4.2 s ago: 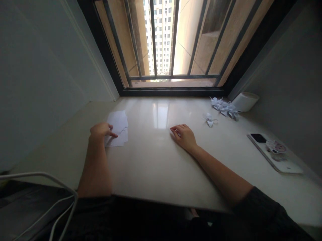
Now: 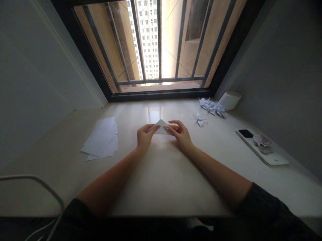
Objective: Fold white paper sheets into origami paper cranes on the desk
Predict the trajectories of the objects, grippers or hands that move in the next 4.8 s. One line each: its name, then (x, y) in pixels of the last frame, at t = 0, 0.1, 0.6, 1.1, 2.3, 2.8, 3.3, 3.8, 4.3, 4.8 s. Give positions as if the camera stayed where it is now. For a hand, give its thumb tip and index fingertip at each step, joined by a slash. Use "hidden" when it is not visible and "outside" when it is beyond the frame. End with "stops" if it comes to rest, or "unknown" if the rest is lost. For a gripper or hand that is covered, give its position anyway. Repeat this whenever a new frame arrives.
left hand: (160, 126)/(158, 126) (161, 128)/(160, 126) (161, 128)/(160, 123) (162, 129)/(160, 124) (163, 129)/(159, 133) (160, 127)/(156, 133) (158, 126)/(154, 133) (165, 131)/(165, 130) (167, 132)/(167, 132) (168, 131)/(167, 132)
right hand: (168, 128)/(169, 123) (168, 128)/(168, 123) (168, 129)/(167, 123) (168, 129)/(167, 124) (165, 130)/(163, 131) (163, 131)/(168, 137) (165, 131)/(167, 136) (167, 128)/(169, 135) (177, 121)/(176, 125) (182, 119)/(179, 126)

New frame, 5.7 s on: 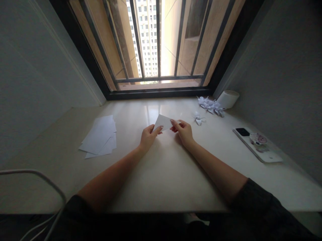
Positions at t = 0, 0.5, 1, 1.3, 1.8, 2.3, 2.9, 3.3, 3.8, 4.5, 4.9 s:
white square paper sheet: (164, 123) (159, 119) (160, 120) (164, 118) (166, 119) (167, 119) (166, 115) (163, 118) (164, 123) (163, 123) (167, 125)
left hand: (163, 127)/(163, 129) (162, 128)/(162, 129) (153, 122)/(155, 124) (156, 123)/(156, 126) (159, 125)/(158, 129) (155, 124)/(159, 127) (153, 122)/(149, 115) (153, 123)/(147, 116) (155, 125)/(156, 125) (165, 131)/(160, 120) (163, 129)/(159, 129)
right hand: (173, 121)/(172, 125) (166, 125)/(168, 129) (165, 126)/(168, 130) (173, 122)/(172, 126) (176, 120)/(176, 124) (177, 120)/(177, 123) (175, 120)/(176, 121) (170, 123)/(172, 116) (171, 123)/(170, 118) (165, 127)/(168, 130) (171, 122)/(173, 125)

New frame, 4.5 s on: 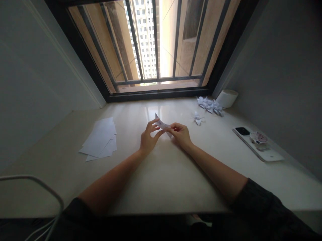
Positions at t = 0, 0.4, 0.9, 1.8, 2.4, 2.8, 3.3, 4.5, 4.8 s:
white square paper sheet: (163, 125) (166, 126) (169, 127) (162, 119) (162, 121) (160, 123) (160, 124) (163, 126) (163, 128)
left hand: (165, 132)/(159, 121) (163, 130)/(158, 131) (164, 132)/(162, 132) (151, 122)/(152, 126) (156, 125)/(152, 131) (156, 125)/(154, 119) (156, 126)/(154, 120) (160, 128)/(158, 122) (160, 128)/(158, 125)
right hand: (165, 129)/(168, 131) (171, 123)/(173, 126) (177, 123)/(175, 121) (173, 121)/(172, 124) (172, 122)/(171, 123) (171, 123)/(171, 122) (169, 125)/(168, 120) stops

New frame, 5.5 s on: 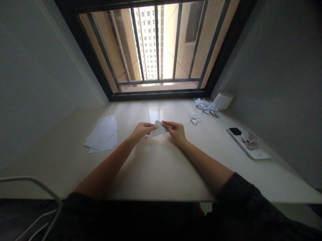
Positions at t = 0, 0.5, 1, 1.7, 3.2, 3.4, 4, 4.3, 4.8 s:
white square paper sheet: (158, 129) (165, 123) (160, 122) (163, 119) (159, 120) (161, 119) (157, 118) (155, 120) (160, 117)
left hand: (158, 127)/(157, 128) (161, 123)/(160, 125) (157, 122)/(153, 128) (163, 126)/(163, 128) (157, 124)/(155, 131) (157, 123)/(155, 126) (155, 121)/(156, 126) (145, 116)/(147, 120) (150, 118)/(150, 124)
right hand: (164, 125)/(163, 121) (163, 124)/(163, 127) (161, 126)/(163, 129) (164, 123)/(167, 129) (168, 121)/(169, 117) (169, 120)/(170, 120) (161, 127)/(163, 126) (159, 129)/(161, 128) (167, 121)/(169, 121)

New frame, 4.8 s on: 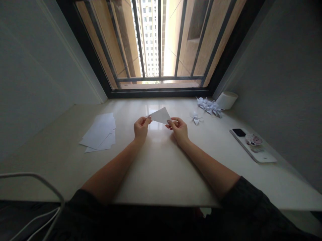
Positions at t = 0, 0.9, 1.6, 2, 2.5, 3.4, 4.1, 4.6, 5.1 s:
left hand: (150, 116)/(150, 123) (145, 115)/(150, 119) (145, 115)/(148, 114) (149, 116)/(154, 116) (154, 119)/(154, 123) (156, 119)/(154, 121) (160, 122)/(160, 123) (157, 120)/(150, 114) (155, 119)/(154, 119)

